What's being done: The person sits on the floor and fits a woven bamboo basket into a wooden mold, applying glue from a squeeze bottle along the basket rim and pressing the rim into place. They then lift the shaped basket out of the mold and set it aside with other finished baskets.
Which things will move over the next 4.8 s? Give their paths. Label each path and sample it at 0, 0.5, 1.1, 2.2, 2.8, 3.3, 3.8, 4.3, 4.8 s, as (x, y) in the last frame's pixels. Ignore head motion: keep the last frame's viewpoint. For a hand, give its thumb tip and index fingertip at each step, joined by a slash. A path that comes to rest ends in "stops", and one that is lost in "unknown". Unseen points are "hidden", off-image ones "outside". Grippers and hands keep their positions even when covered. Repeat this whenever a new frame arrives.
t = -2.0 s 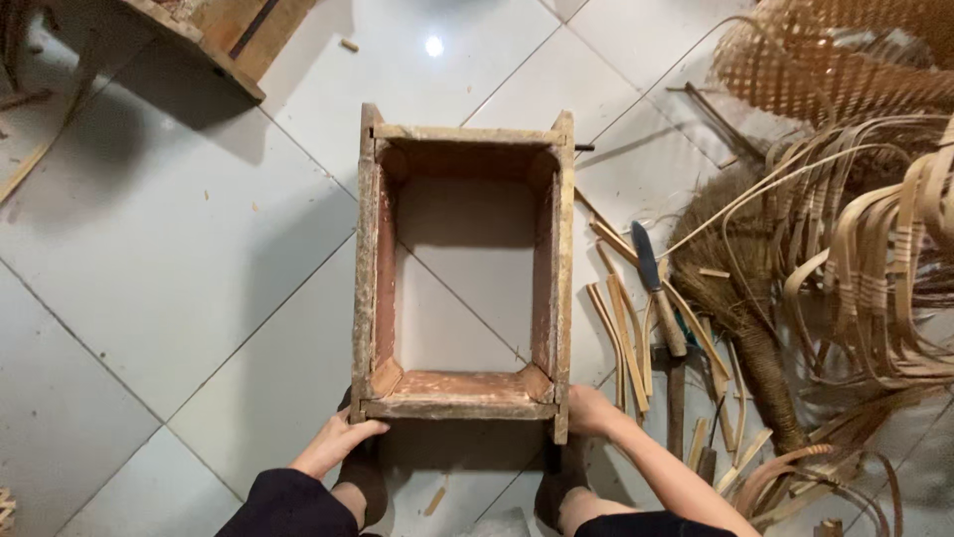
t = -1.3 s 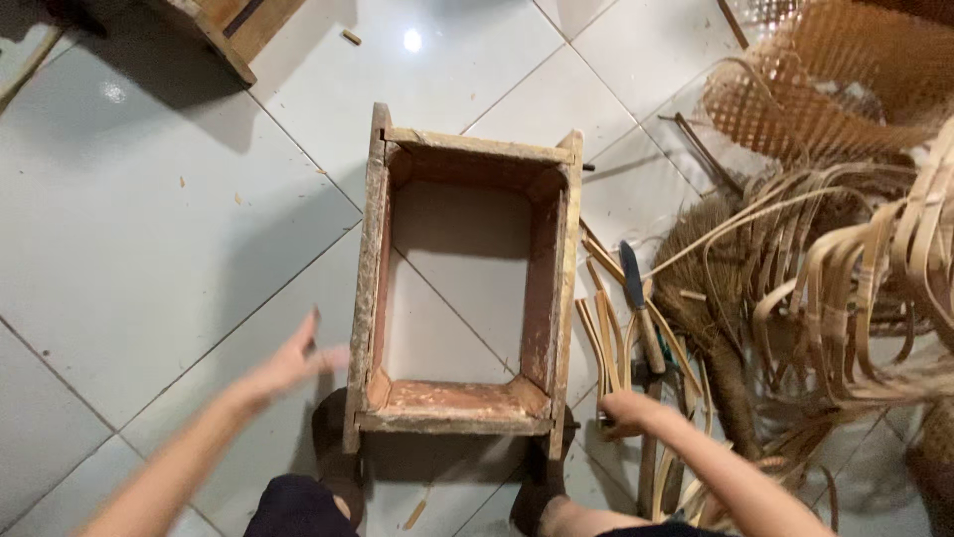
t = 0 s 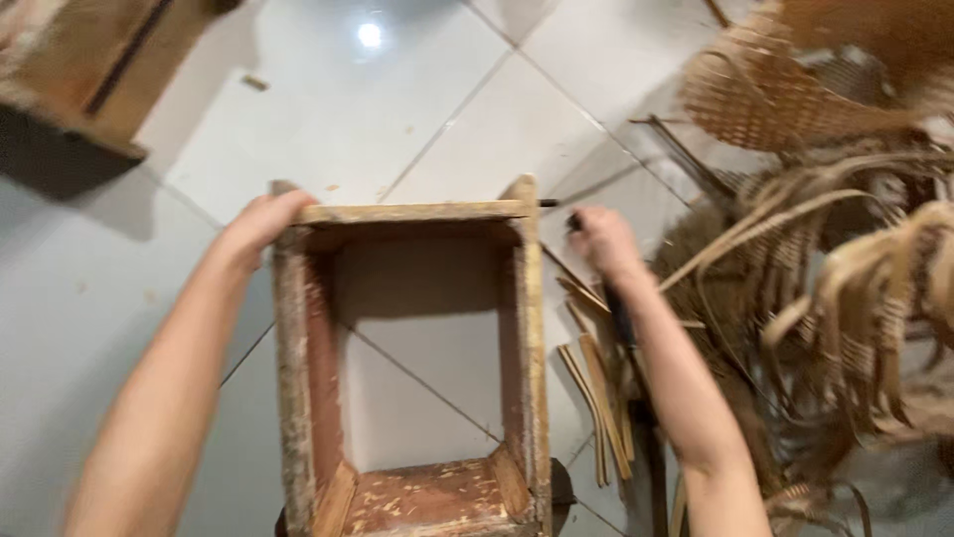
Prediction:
rectangular wooden mold: (413, 373) (387, 380) (402, 377) (438, 363) (416, 373) (391, 375) (404, 335) (413, 292) (415, 290)
dark metal socket wrench: (577, 224) (577, 281) stops
left hand: (316, 197)/(316, 210) (290, 202)/(296, 214) (279, 163)/(316, 207) (269, 173)/(338, 189) (317, 194)/(331, 211) (292, 202)/(305, 216) (303, 182)/(313, 211) (311, 173)/(314, 200) (311, 171)/(313, 199)
right hand: (560, 229)/(557, 203) (566, 196)/(536, 185) (557, 191)/(544, 179) (410, 225)/(413, 197) (578, 188)/(582, 171) (563, 202)/(535, 188) (551, 192)/(528, 178) (556, 186)/(533, 168) (552, 183)/(529, 168)

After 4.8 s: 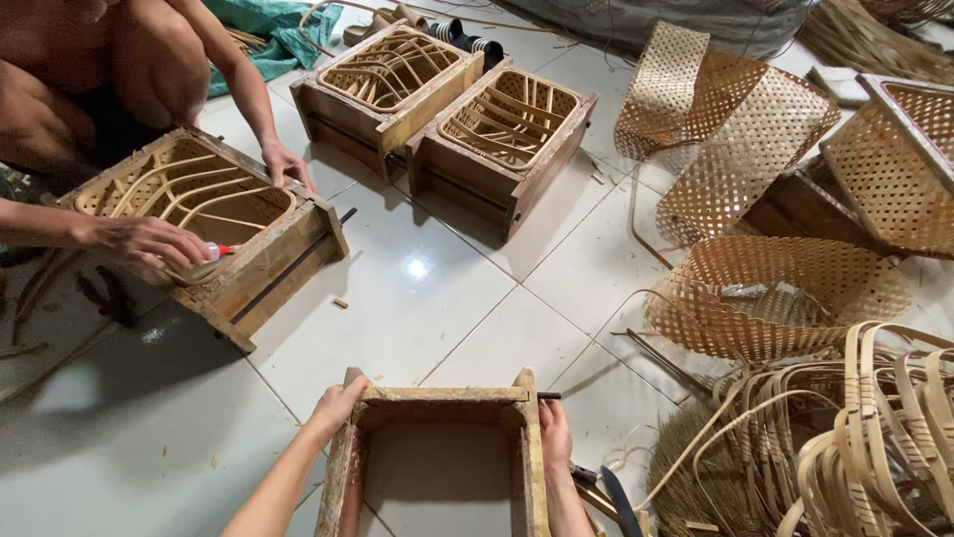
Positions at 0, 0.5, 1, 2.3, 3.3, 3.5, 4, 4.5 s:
rectangular wooden mold: (438, 492) (441, 490) (441, 491) outside outside outside outside outside
dark metal socket wrench: (583, 476) (583, 476) (583, 476) (583, 476) (551, 414) (546, 416) (582, 405) (576, 406)
left hand: (369, 377)/(364, 400) (373, 376)/(370, 398) (375, 372)/(377, 394) (371, 389)/(377, 405) (361, 399)/(371, 407) (362, 400)/(370, 409) (368, 395)/(374, 408) (376, 389)/(377, 406)
right hand: (560, 392)/(540, 379) (560, 387)/(544, 377) (557, 383)/(544, 378) (519, 397)/(531, 397) (541, 410)/(534, 392) (535, 419)/(523, 397) (521, 395)/(523, 385) (523, 393)/(525, 382)

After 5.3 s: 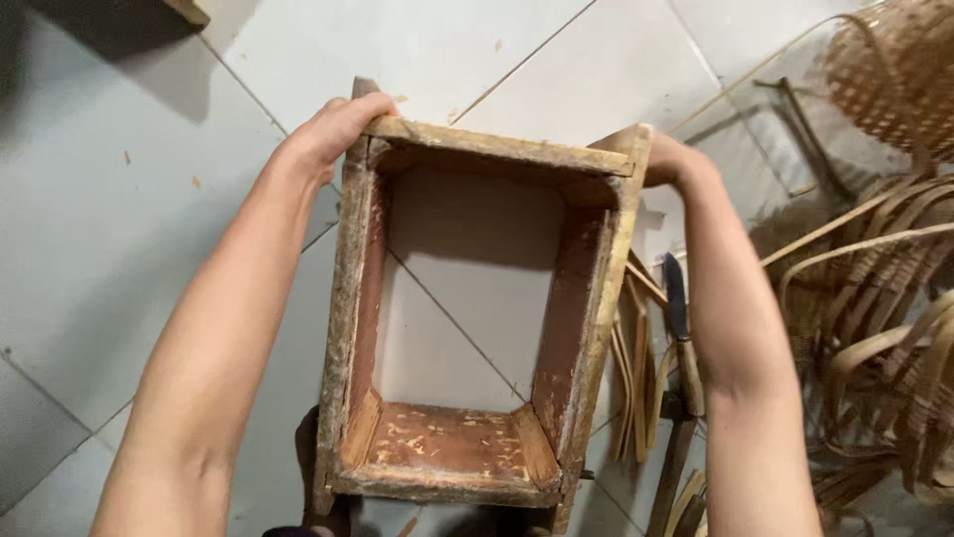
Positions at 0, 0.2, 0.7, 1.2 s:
right hand: (597, 179)/(596, 169) (608, 138)/(618, 112) (609, 151)/(609, 132) (602, 143)/(608, 138)

